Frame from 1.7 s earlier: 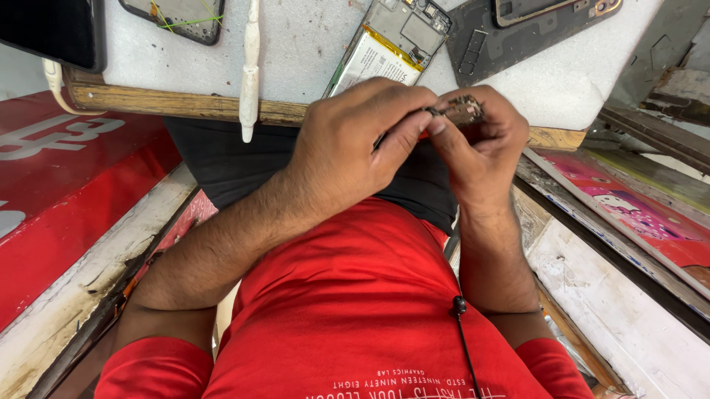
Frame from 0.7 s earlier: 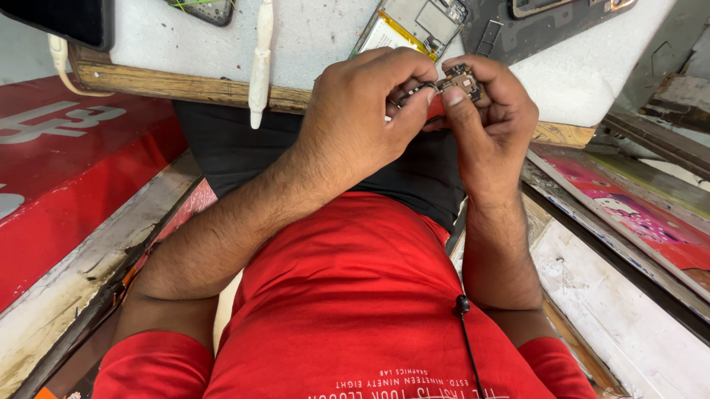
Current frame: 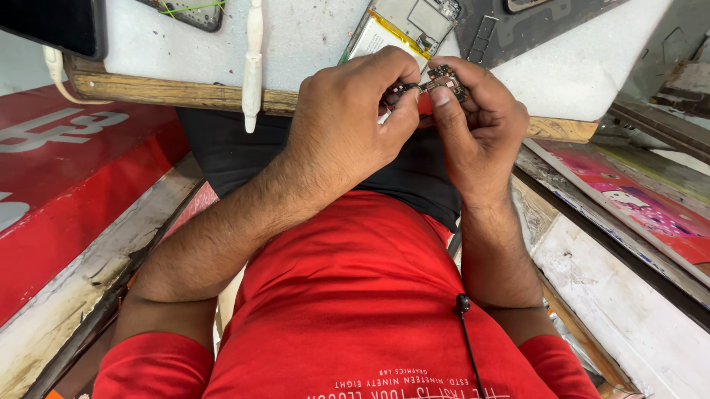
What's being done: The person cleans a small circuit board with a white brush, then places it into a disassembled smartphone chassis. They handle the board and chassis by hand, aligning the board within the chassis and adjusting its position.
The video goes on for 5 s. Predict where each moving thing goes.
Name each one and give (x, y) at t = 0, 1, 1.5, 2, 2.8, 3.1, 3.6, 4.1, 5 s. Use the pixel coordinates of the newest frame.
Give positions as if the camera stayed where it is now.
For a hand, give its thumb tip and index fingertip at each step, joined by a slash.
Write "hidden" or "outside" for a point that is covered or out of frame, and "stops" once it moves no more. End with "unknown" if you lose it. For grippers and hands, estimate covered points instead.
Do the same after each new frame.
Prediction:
small circuit board: (430, 93) (431, 97) (440, 103) (442, 99) (440, 93) (432, 94) (444, 99) (440, 103) (445, 106)
left hand: (411, 93)/(405, 80) (415, 93)/(415, 73) (422, 93)/(418, 81) outside (368, 63)/(371, 46) (387, 87)/(385, 69) (422, 103)/(429, 80) (423, 107)/(433, 77) (422, 110)/(431, 96)
right hand: (437, 89)/(437, 65) (438, 94)/(438, 67) (453, 97)/(453, 71) (452, 95)/(472, 77) (440, 92)/(451, 62) (434, 89)/(450, 68) (437, 99)/(441, 79) (438, 103)/(445, 92) (439, 103)/(450, 96)

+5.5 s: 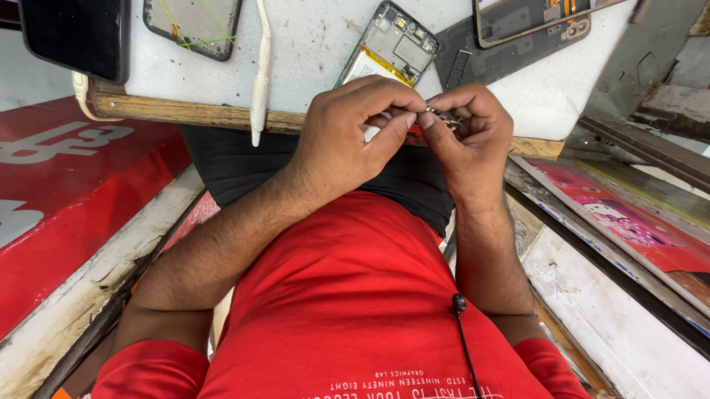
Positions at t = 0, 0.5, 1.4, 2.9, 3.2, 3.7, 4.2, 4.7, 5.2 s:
small circuit board: (430, 116) (432, 117) (419, 97) (384, 74) (384, 59) (376, 66) (369, 41) (357, 37) outside
left hand: (411, 120)/(417, 107) (409, 121)/(415, 111) (328, 314)/(323, 301) (363, 113)/(345, 48) (362, 101)/(345, 39) (353, 103)/(334, 41) (351, 78)/(327, 2) (338, 72)/outside (315, 37)/outside
right hand: (426, 111)/(435, 105) (424, 113)/(434, 102) (426, 99)/(438, 47) (355, 167)/(342, 156) (346, 62)/(330, 30) (323, 147)/(313, 125) outside outside outside

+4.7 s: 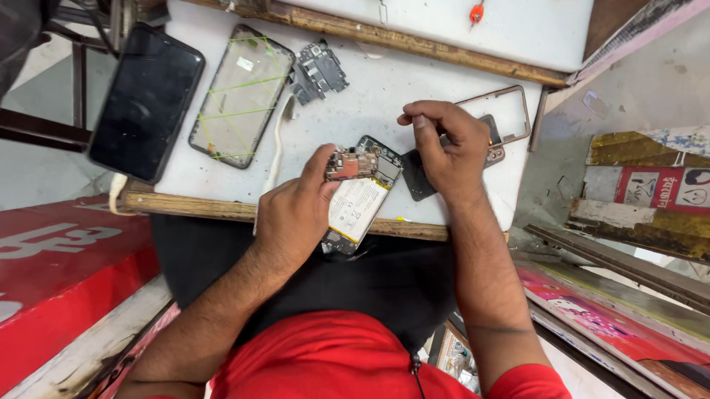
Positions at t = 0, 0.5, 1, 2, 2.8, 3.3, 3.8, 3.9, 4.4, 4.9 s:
small circuit board: (352, 165) (325, 135) (325, 125) (332, 127) (314, 172) (311, 188) (342, 179) (344, 180) (356, 190) (358, 195)
smartphone chassis with battery: (358, 196) (358, 196) (368, 201) (373, 205) (372, 237) (402, 271) (356, 225) stops
left hand: (338, 186)/(326, 141) (323, 165)/(300, 121) (373, 223)/(356, 186) (324, 154)/(329, 99) (310, 197)/(289, 154) (306, 217)/(271, 176) (324, 205)/(337, 166) (323, 206)/(337, 167) (336, 209)/(348, 182) (328, 207)/(343, 183)
right hand: (421, 115)/(412, 106) (464, 105)/(463, 101) (493, 101)/(479, 99) (401, 262)/(423, 226) (383, 279)/(410, 231) (406, 305)/(441, 254) (370, 262)/(386, 217) (369, 262)/(386, 218) (370, 265)/(389, 221) (369, 266)/(394, 224)

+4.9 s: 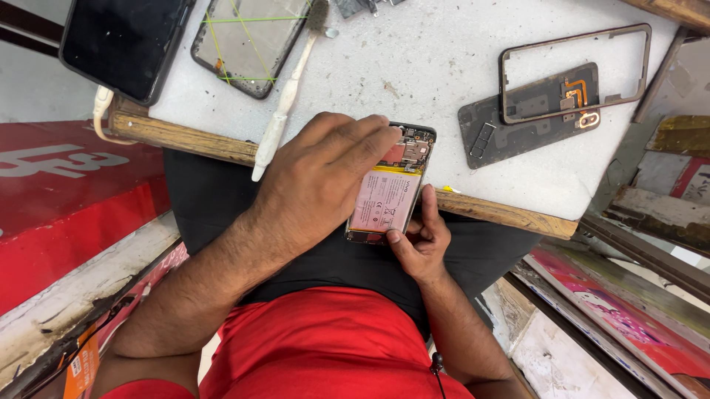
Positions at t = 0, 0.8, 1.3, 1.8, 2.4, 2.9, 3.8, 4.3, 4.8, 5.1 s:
small circuit board: (405, 147) (427, 132) (425, 114) (431, 120) (428, 128) (431, 123) (432, 118) stops
smartphone chassis with battery: (389, 185) (400, 169) (392, 152) (390, 153) (384, 156) (378, 149) (400, 171) (388, 130) (379, 110) (376, 114)
left hand: (363, 158)/(389, 129) (390, 136)/(401, 87) (403, 109)/(410, 75) (409, 110)/(421, 79) (410, 111)/(424, 81) (298, 119)/(273, 77) unknown
right hand: (394, 231)/(431, 187) (457, 147)/(465, 98) (439, 126)/(444, 90) (451, 135)/(448, 94) (455, 124)/(451, 99) (442, 129)/(448, 91) (443, 123)/(444, 86) (440, 129)/(455, 79) (487, 144)/(493, 115) (478, 160)/(468, 138)

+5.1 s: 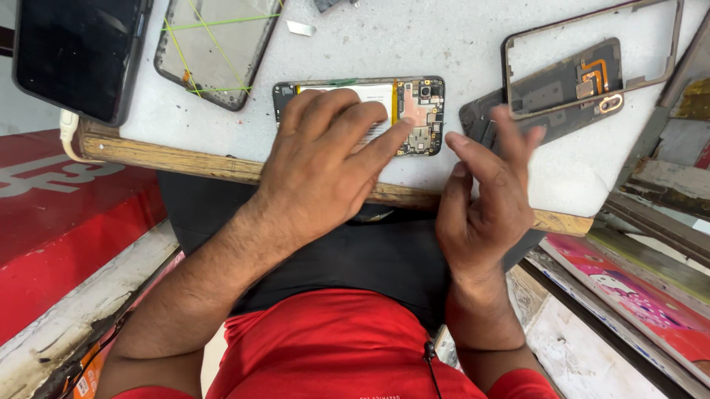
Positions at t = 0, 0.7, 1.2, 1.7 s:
left hand: (385, 156)/(406, 124) (394, 152)/(407, 138) (397, 156)/(389, 142) (395, 158)/(404, 141)
right hand: (471, 161)/(459, 140) (415, 171)/(414, 154) (411, 173)/(405, 158) (416, 173)/(409, 162)

